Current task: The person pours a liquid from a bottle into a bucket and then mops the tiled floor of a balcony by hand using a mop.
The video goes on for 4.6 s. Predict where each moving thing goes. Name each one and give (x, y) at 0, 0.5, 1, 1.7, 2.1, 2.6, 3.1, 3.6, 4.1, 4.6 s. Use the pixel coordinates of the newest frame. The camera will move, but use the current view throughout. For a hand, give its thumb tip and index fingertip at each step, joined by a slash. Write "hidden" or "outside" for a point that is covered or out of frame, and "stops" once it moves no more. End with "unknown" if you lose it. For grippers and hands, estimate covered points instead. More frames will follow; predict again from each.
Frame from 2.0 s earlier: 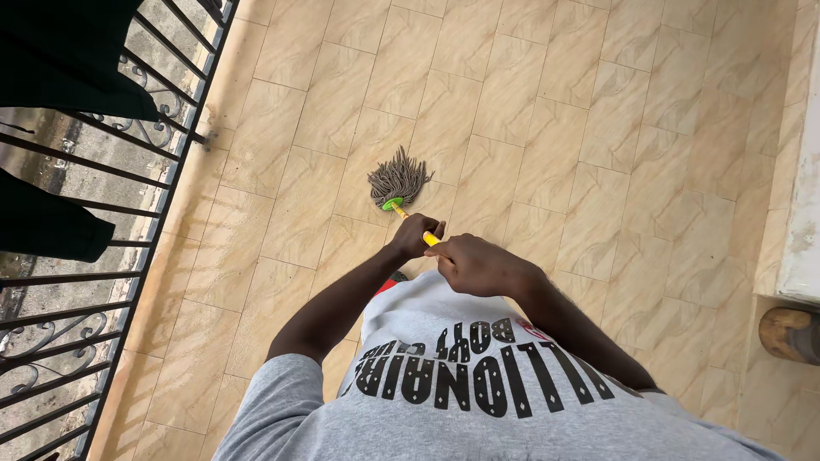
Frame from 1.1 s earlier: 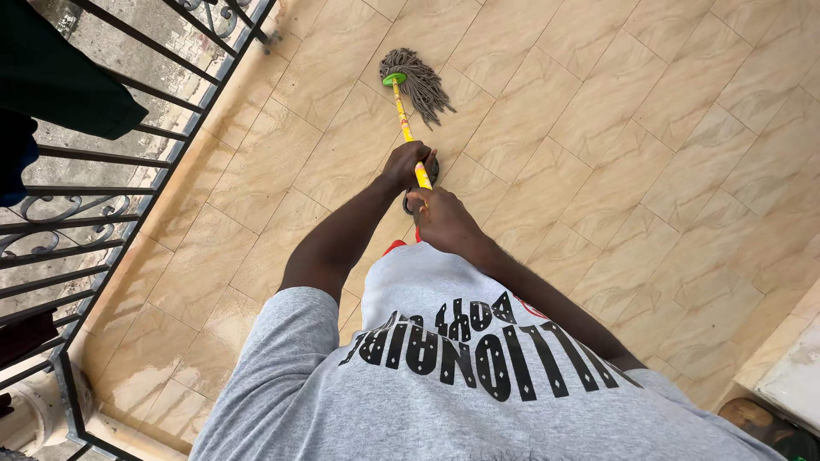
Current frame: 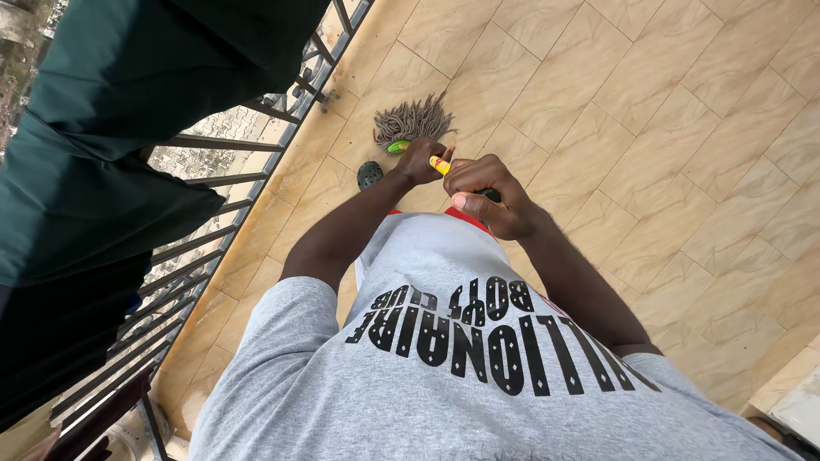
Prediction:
string mop with yellow floral handle: (407, 151) (362, 32) (340, 34) outside outside outside outside outside outside outside
left hand: (453, 153)/(435, 165) (408, 83)/(393, 92) (400, 48)/(397, 75) outside outside outside outside outside outside outside
right hand: (462, 203)/(481, 203) (345, 121)/(379, 113) outside outside outside outside outside outside outside outside

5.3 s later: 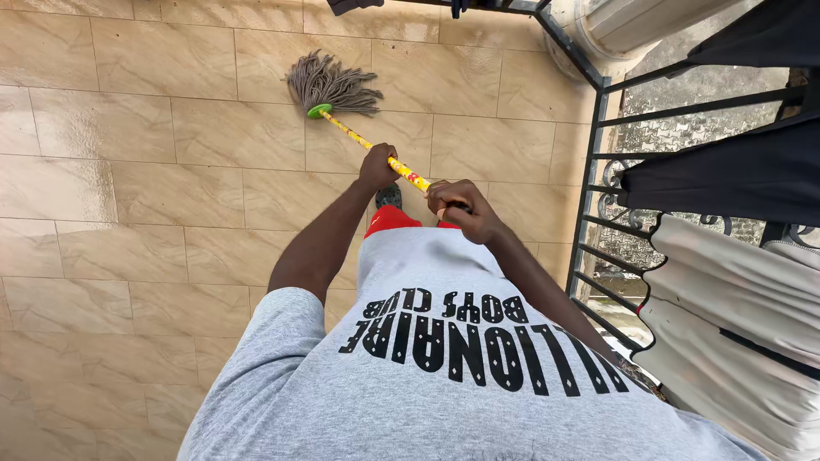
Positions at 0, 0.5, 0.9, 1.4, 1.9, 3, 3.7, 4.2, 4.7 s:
string mop with yellow floral handle: (356, 137) (383, 204) (318, 241) (229, 255) (186, 241) outside outside outside outside
left hand: (406, 168)/(395, 160) (436, 185)/(429, 191) (384, 218)/(369, 216) (307, 216)/(295, 227) (269, 219)/(233, 215) (105, 147)/(69, 143) outside outside outside
right hand: (444, 216)/(452, 211) (510, 244)/(516, 237) (417, 280)/(423, 276) (310, 290)/(314, 274) (264, 270)/(247, 271) (48, 144)/(46, 152) outside outside outside

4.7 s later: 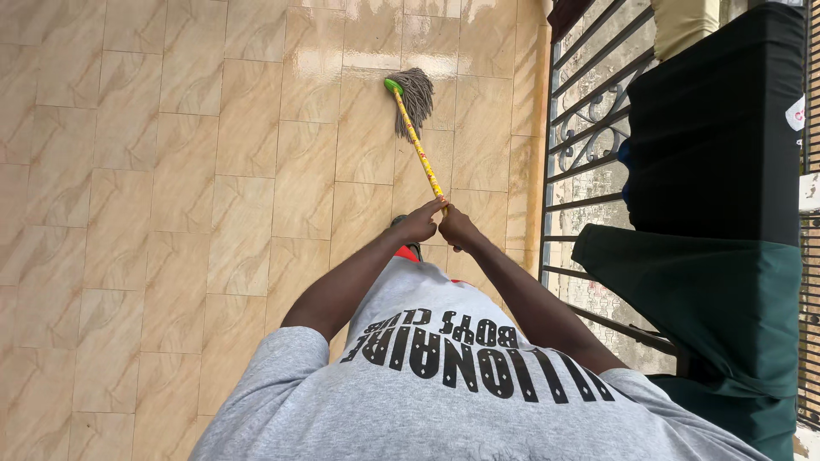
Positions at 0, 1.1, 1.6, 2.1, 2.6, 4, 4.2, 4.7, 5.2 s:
string mop with yellow floral handle: (415, 141) outside outside outside outside outside outside outside outside
left hand: (432, 224)/(449, 199) (417, 24)/(413, 18) outside outside outside outside outside outside outside
right hand: (444, 219)/(445, 208) (430, 26)/(421, 0) outside outside outside outside outside outside outside

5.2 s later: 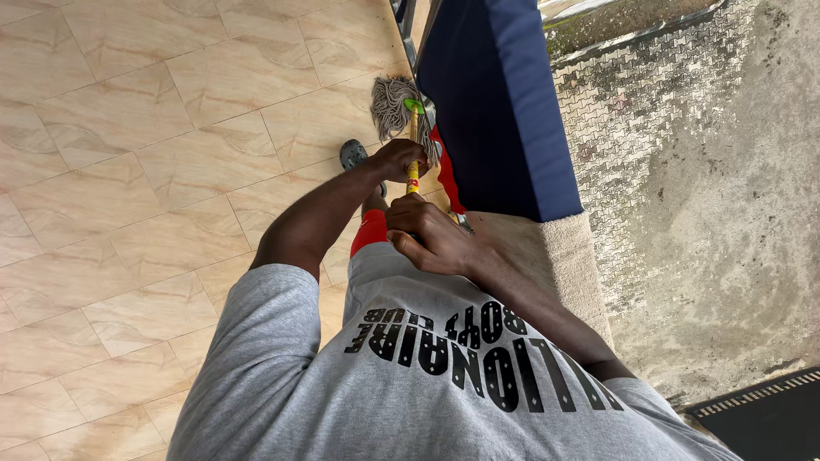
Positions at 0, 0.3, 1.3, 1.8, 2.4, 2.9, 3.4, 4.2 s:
string mop with yellow floral handle: (414, 132) (353, 40) outside outside outside hidden hidden outside
left hand: (420, 176)/(414, 172) (382, 102)/(373, 101) outside outside outside outside outside outside
right hand: (394, 236)/(406, 241) (316, 141)/(324, 147) outside outside outside unknown

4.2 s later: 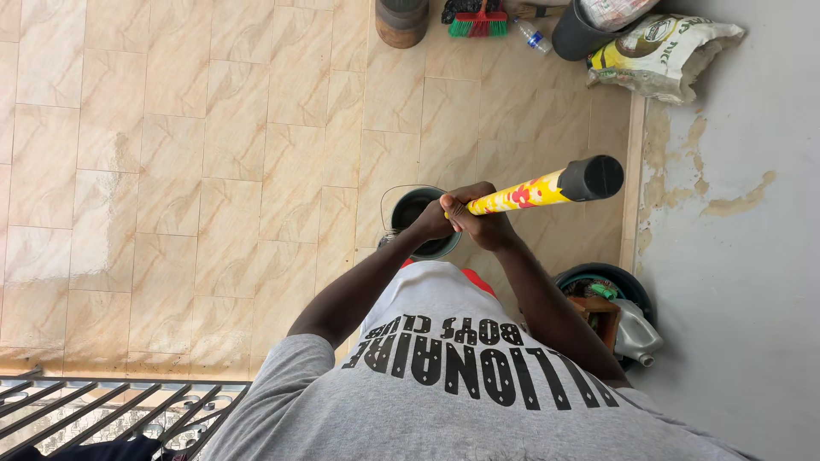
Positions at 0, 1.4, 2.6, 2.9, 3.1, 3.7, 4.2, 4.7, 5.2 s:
string mop with yellow floral handle: (456, 211) (453, 242) (490, 184) (480, 188) (481, 183) (442, 182) (245, 157) (115, 100) (125, 116)
left hand: (464, 220)/(459, 217) (469, 249)/(441, 226) (483, 198)/(484, 176) (487, 195)/(478, 182) (493, 207)/(468, 189) (456, 205)/(427, 192) (317, 221)/(292, 200) (263, 212)/(242, 194) (224, 140)/(181, 124)
right hand: (447, 196)/(461, 220) (451, 225)/(472, 231) (475, 209)/(500, 216) (459, 199)/(482, 209) (457, 189)/(483, 200) (405, 178)/(438, 189) (151, 22)/(208, 43) (104, 65)/(128, 74) (177, 113)/(183, 113)

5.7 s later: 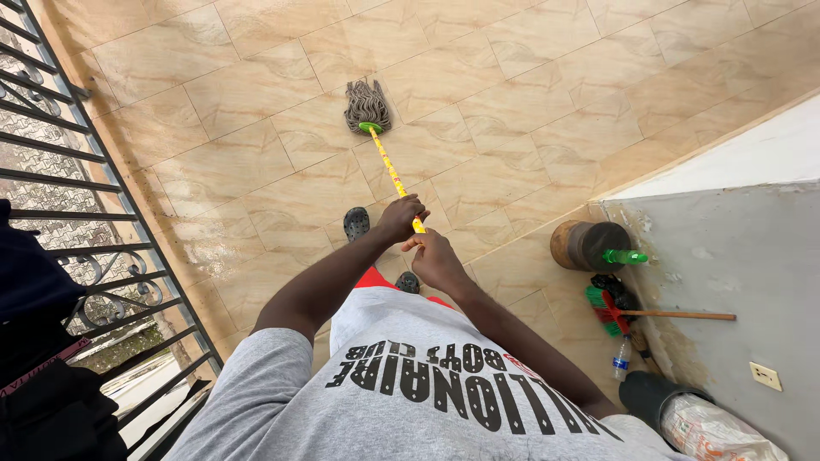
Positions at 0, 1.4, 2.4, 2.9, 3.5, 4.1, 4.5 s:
string mop with yellow floral handle: (391, 170) outside outside outside outside outside outside
left hand: (428, 215)/(416, 219) outside outside outside outside outside outside
right hand: (422, 250)/(405, 248) outside outside outside outside outside outside

